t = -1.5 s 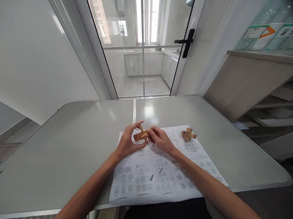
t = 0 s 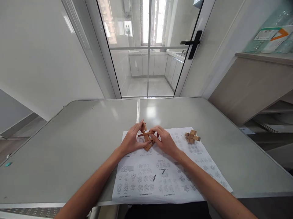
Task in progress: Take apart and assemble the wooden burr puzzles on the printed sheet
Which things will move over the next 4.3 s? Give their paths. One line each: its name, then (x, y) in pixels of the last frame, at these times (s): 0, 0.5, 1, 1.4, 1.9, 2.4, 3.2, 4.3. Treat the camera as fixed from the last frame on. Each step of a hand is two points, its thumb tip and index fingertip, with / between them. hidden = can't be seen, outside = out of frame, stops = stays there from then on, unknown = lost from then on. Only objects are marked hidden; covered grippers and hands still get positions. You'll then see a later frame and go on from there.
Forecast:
slotted brown wooden puzzle slat: (144, 134) (144, 138) (145, 138) (145, 138) (146, 138) (153, 139) (154, 143) (153, 145)
notched brown wooden puzzle slat: (146, 133) (145, 131) (146, 132) (146, 132) (144, 134) (142, 130) (144, 136) (147, 146)
left hand: (149, 141)/(145, 120) (147, 140)/(145, 121) (148, 141)/(148, 123) (149, 141)/(148, 123) (150, 147)/(149, 124) (139, 130)/(144, 126) (145, 136)/(140, 142) (157, 153)/(159, 138)
right hand: (152, 133)/(149, 133) (151, 135)/(149, 138) (152, 135)/(151, 139) (152, 136)/(150, 139) (153, 133)/(151, 135) (158, 130)/(155, 134) (157, 131)/(157, 137) (155, 131)/(155, 135)

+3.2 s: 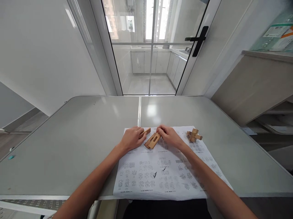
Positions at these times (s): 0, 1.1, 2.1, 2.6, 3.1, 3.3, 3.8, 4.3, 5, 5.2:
notched brown wooden puzzle slat: (148, 143) hidden (144, 135) (142, 133) (141, 133) (140, 133) (137, 131) (133, 129) (138, 132) (138, 132)
slotted brown wooden puzzle slat: (155, 141) (154, 142) (146, 133) (144, 132) (143, 132) (142, 132) (144, 131) (136, 126) (142, 129) (142, 129)
notched brown wooden puzzle slat: (145, 133) (148, 143) hidden hidden hidden hidden hidden (128, 132) (133, 135) (133, 135)
light wooden block burr puzzle: (194, 136) (194, 136) (194, 136) (194, 136) (194, 136) (194, 136) (194, 136) (191, 134) (166, 151) (166, 153)
left hand: (146, 133)/(141, 139) (158, 151)/(160, 136) (151, 137)/(147, 129) (149, 135)/(144, 128) (148, 133)/(142, 126) (147, 132)/(141, 126) (150, 135)/(146, 126) (153, 137)/(156, 134) (168, 165)/(169, 144) (168, 167)/(170, 145)
right hand: (158, 129)/(158, 134) (156, 129)/(156, 132) (155, 130)/(155, 134) (154, 131)/(154, 134) (154, 131)/(154, 134) (154, 131)/(154, 134) (186, 133)/(185, 134) (195, 134)/(196, 137) (172, 156)/(168, 149) (172, 157)/(168, 153)

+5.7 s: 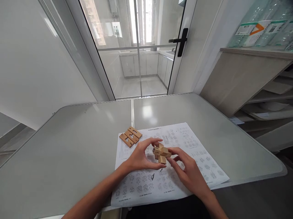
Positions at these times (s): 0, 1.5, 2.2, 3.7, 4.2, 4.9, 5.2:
light wooden block burr puzzle: (162, 153) (161, 156) (168, 152) (164, 161) (162, 146) (163, 146) (161, 145)
left hand: (166, 168)/(163, 142) (166, 168)/(166, 148) (158, 152)/(155, 138) (157, 160)/(160, 159) (154, 147)/(148, 150) (162, 158)/(163, 142) (162, 158)/(164, 140)
right hand: (169, 158)/(165, 151) (167, 160)/(163, 152) (172, 155)/(170, 151) (163, 167)/(164, 149) (171, 152)/(171, 146) (167, 160)/(164, 147) (167, 157)/(165, 147)

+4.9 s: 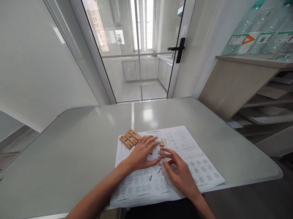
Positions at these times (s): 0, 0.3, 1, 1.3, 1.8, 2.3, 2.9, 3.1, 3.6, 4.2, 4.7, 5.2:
notched brown wooden puzzle slat: (131, 139) (131, 139) (131, 139) (131, 139) (131, 139) (132, 140) (133, 141) (133, 140) (132, 139) (120, 155) (119, 154) (120, 152)
slotted brown wooden puzzle slat: (135, 134) (135, 134) (135, 134) (135, 134) (135, 134) (135, 136) (136, 135) (138, 135) (136, 134) (125, 150) stops
notched brown wooden puzzle slat: (126, 142) (126, 142) (126, 142) (126, 142) (126, 142) (129, 145) (129, 145) (130, 146) (123, 152) (115, 162) (116, 159) (118, 157)
light wooden block burr puzzle: (162, 148) (160, 147) (155, 148) (151, 149) (146, 147) (141, 145) stops
left hand: (160, 159)/(162, 144) (160, 159)/(162, 143) (159, 155)/(157, 150) (155, 155)/(156, 148) (146, 151)/(154, 142) (132, 129)/(133, 129) (133, 134)/(135, 131) (131, 137)/(134, 132) (129, 145)/(132, 135) (119, 161)/(120, 149) (126, 155)/(118, 144) (128, 153)/(119, 142)
right hand: (165, 161)/(163, 149) (166, 159)/(163, 149) (164, 161)/(160, 152) (164, 161)/(160, 153) (163, 162)/(160, 154) (163, 162)/(159, 155) (163, 162)/(158, 156) (163, 163)/(158, 157) stops

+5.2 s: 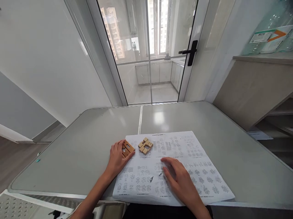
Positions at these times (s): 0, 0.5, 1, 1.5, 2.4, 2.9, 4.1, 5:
notched brown wooden puzzle slat: (126, 150) (123, 151) (120, 159) (160, 164) (157, 160) (154, 156) stops
slotted brown wooden puzzle slat: (130, 147) (127, 148) (125, 156) (167, 162) (163, 160) (164, 160) (167, 153) (160, 157)
notched brown wooden puzzle slat: (123, 154) (120, 156) (116, 163) (155, 166) (152, 161) (146, 161) (162, 162) (159, 165)
left hand: (133, 151)/(126, 141) (130, 154)/(124, 142) (128, 162)/(123, 148) (171, 178)/(168, 150) (164, 178)/(164, 149) (147, 173)/(150, 150) (161, 167)/(162, 175) (157, 168)/(159, 177)
right hand: (165, 167)/(161, 161) (165, 167)/(161, 161) (165, 167)/(161, 161) (173, 160)/(172, 152) (167, 165)/(165, 156) (166, 169)/(164, 162) (173, 163)/(166, 154) (172, 171)/(163, 155)

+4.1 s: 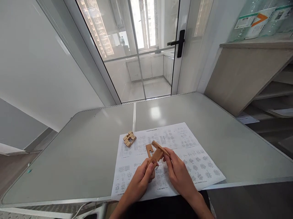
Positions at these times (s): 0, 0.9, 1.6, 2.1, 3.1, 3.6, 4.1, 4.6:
slotted brown wooden puzzle slat: (160, 148) (155, 152) (150, 154) (147, 155) (149, 159) (149, 159) (126, 152) (131, 158)
notched brown wooden puzzle slat: (156, 157) (153, 161) (151, 159) (149, 158) (153, 162) (153, 162) (131, 154) (131, 162)
left hand: (155, 163)/(157, 169) (152, 164)/(154, 172) (151, 163)/(153, 173) (149, 164)/(149, 174) (153, 164)/(154, 175) (152, 163)/(153, 174) (129, 154)/(132, 167) (129, 160)/(136, 167)
right hand: (167, 157)/(160, 149) (167, 165)/(156, 151) (161, 164)/(151, 152) (156, 165)/(148, 155) (159, 166)/(150, 159) (158, 166)/(150, 158) (137, 157)/(128, 150) (153, 162)/(151, 151)

